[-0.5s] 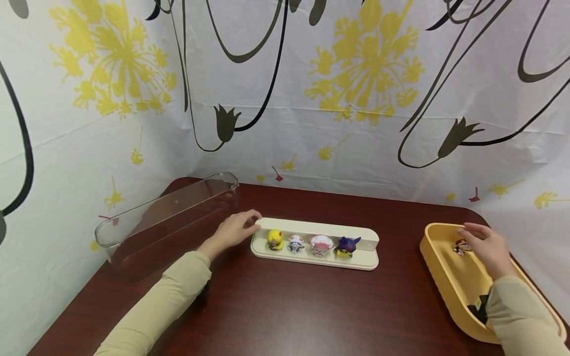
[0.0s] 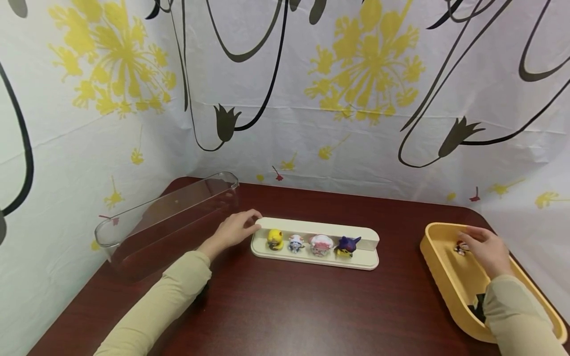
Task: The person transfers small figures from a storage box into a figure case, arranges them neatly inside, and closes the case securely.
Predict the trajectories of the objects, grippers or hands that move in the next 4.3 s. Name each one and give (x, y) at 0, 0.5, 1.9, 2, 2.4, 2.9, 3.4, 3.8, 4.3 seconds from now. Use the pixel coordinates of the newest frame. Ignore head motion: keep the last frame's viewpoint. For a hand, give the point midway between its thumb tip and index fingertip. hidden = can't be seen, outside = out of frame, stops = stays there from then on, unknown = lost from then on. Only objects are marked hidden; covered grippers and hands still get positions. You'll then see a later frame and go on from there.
small orange-haired figurine: (462, 247) (462, 247) (462, 245) (462, 245) (464, 242) (466, 236) (469, 231) (464, 225) (454, 220)
right hand: (466, 232) (469, 237) (469, 243) (469, 243) (471, 240) (473, 234) (473, 228) (468, 223) (459, 218)

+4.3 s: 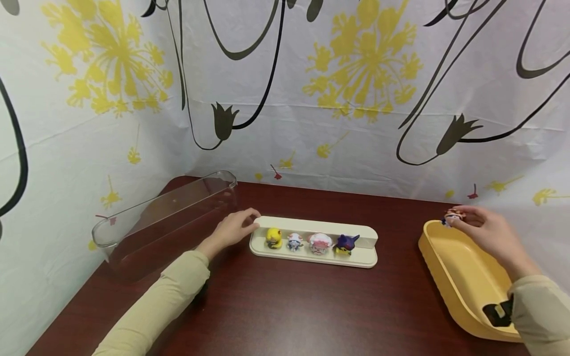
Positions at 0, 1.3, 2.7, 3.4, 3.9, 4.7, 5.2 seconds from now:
small orange-haired figurine: (452, 218) (411, 219) (377, 242) (367, 249) (365, 249) stops
right hand: (457, 216) (415, 217) (380, 239) (371, 248) (370, 248) (370, 248) (376, 247)

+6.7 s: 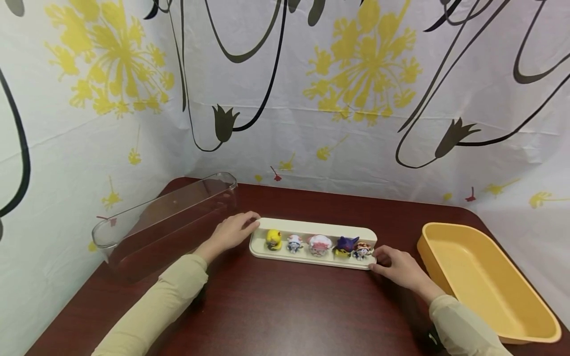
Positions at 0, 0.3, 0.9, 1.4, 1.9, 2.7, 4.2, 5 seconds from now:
clear plastic case cover: (168, 225) (168, 225) (168, 225) (168, 225) (168, 225) (169, 225) (170, 224) (193, 204)
left hand: (265, 221) (262, 216) (247, 209) (217, 200) (188, 203) (176, 212) (180, 213) (194, 192)

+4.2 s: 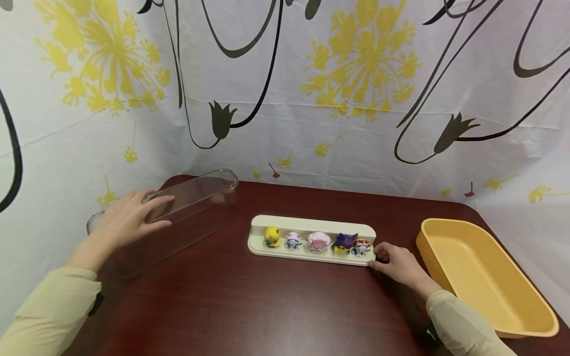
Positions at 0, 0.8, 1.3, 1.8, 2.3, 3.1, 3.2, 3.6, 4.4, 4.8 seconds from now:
clear plastic case cover: (167, 222) (189, 203) (223, 187) (259, 180) (284, 184) (317, 195) (319, 196) (320, 204) (323, 211) (323, 213)
left hand: (177, 211) (191, 190) (216, 175) (251, 170) (277, 172) (311, 183) (313, 184) (315, 190) (321, 198) (322, 201)

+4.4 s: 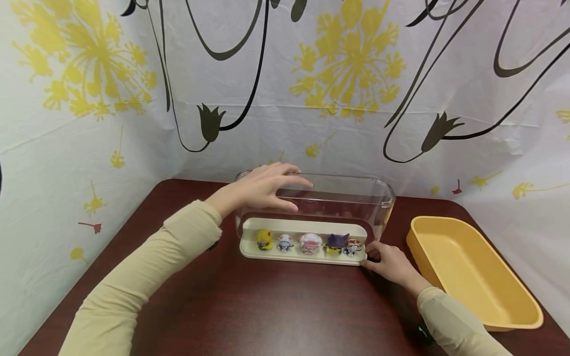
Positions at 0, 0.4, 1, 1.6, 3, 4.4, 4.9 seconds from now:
clear plastic case cover: (313, 212) (313, 214) (312, 215) (313, 217) (312, 223) (310, 227) (309, 228)
left hand: (311, 199) (312, 202) (312, 204) (313, 206) (311, 212) (308, 219) (308, 220)

